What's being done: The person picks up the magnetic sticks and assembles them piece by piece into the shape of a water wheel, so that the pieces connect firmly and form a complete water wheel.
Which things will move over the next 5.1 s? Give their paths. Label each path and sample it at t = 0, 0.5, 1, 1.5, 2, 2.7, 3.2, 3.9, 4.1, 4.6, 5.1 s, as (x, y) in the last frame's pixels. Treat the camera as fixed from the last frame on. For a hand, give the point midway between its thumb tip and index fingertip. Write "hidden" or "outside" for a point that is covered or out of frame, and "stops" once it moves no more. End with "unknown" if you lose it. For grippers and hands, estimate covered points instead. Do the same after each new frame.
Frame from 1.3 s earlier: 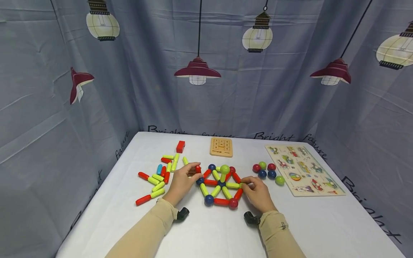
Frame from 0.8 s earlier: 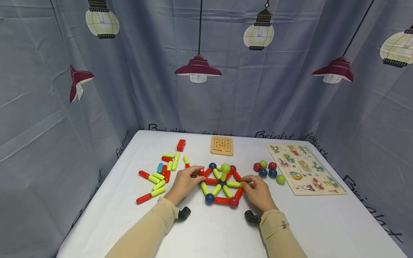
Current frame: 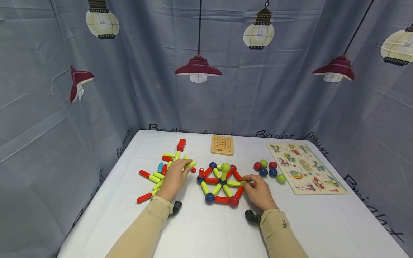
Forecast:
magnetic water wheel assembly: (223, 183) (223, 183) (223, 183) (222, 184) (224, 190) (217, 195) stops
long yellow-green magnetic stick: (190, 166) (214, 167) stops
dark blue magnetic ball: (263, 173) (263, 173) (263, 173) (263, 173) (263, 173) (263, 174) (262, 175) (239, 164) (224, 155) (217, 160) (219, 160)
left hand: (197, 168) (218, 168) (219, 167) (216, 184) (210, 195) (204, 183) (222, 180) (224, 181) (223, 182) (224, 183) (210, 177)
right hand: (246, 182) (246, 182) (246, 182) (247, 181) (251, 180) (264, 173) (265, 174) (244, 161) (229, 153) (222, 158) (234, 168)

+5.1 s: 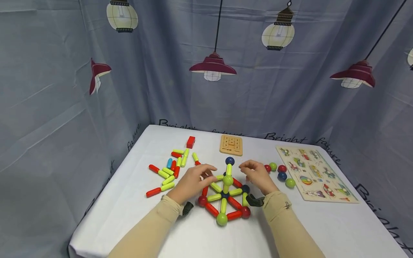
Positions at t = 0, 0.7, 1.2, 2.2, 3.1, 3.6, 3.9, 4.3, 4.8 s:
short red magnetic stick: (198, 163) hidden hidden (218, 172) (233, 172) stops
long yellow-green magnetic stick: (195, 157) (195, 157) (195, 157) (195, 157) (200, 168) (206, 160) (223, 177) (224, 176) (231, 170)
left hand: (220, 177) (205, 170) (204, 172) (216, 173) (203, 173) (210, 166) (223, 177) (224, 175) (218, 179)
right hand: (244, 169) (249, 184) stops

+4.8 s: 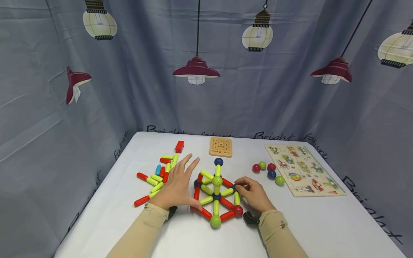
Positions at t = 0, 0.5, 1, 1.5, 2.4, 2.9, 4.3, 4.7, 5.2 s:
green magnetic ball: (280, 181) (280, 181) (280, 181) (280, 181) (275, 175) (226, 161) (216, 164) stops
left hand: (207, 182) (199, 187) (201, 188) (200, 186) (218, 182) (220, 184) (218, 180) stops
right hand: (240, 186) (244, 189) (241, 185) (252, 181) (280, 173) (231, 159) (221, 163) stops

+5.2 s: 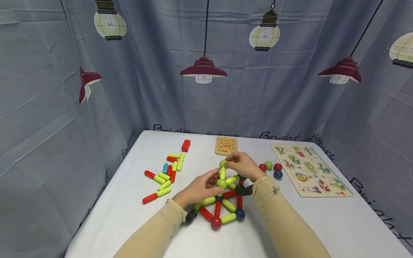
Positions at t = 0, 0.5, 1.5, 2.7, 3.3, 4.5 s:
short yellow-green magnetic stick: (179, 166) (179, 166) (179, 166) hidden hidden (207, 177)
long yellow-green magnetic stick: (182, 156) (182, 156) (182, 156) (188, 166) stops
left hand: (225, 177) (211, 184) (211, 181) (187, 172) (187, 172) (211, 178)
right hand: (229, 163) (249, 181) (244, 186) stops

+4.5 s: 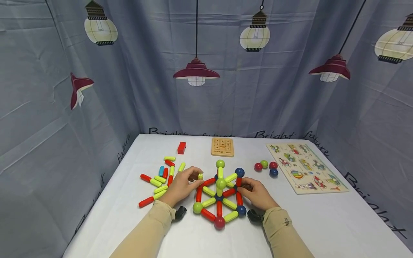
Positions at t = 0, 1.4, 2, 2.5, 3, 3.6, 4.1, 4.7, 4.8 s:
long yellow-green magnetic stick: (181, 168) (183, 167) (188, 169) (213, 180) (212, 178) (216, 174) stops
dark blue magnetic ball: (274, 173) (274, 173) (274, 173) (274, 173) (274, 173) (274, 173) (272, 173) (246, 159) (241, 157)
left hand: (207, 179) (189, 174) (193, 169) (216, 182) (217, 183) (202, 187) stops
right hand: (241, 187) (246, 200) (245, 200) (245, 199) (246, 187) (248, 195) (277, 172) unknown

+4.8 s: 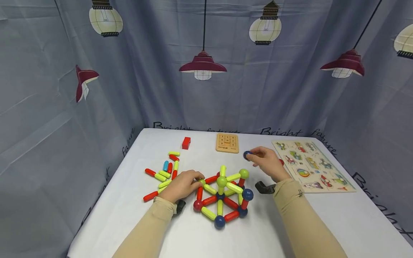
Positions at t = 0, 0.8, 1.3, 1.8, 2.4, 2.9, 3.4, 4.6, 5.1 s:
magnetic water wheel assembly: (221, 196) (221, 196) (221, 196) (221, 196) (222, 195) (222, 195) (222, 195) (227, 187) (227, 188)
long yellow-green magnetic stick: (223, 171) (223, 171) (215, 182) (216, 179) (224, 173) (227, 174) (225, 168) stops
dark blue magnetic ball: (247, 155) (218, 164) (212, 182) (211, 176) (222, 162) (230, 165) (223, 160) stops
short red magnetic stick: (174, 175) (174, 175) (174, 175) (174, 175) (174, 175) (174, 175) (174, 175) hidden (193, 167)
left hand: (208, 183) (209, 180) (220, 183) (220, 177) (227, 164) (231, 166) (213, 182) (181, 171) (199, 167)
right hand: (254, 156) (229, 164) (233, 159) (247, 167) (251, 172) (250, 172) (252, 183) (252, 188) (251, 189)

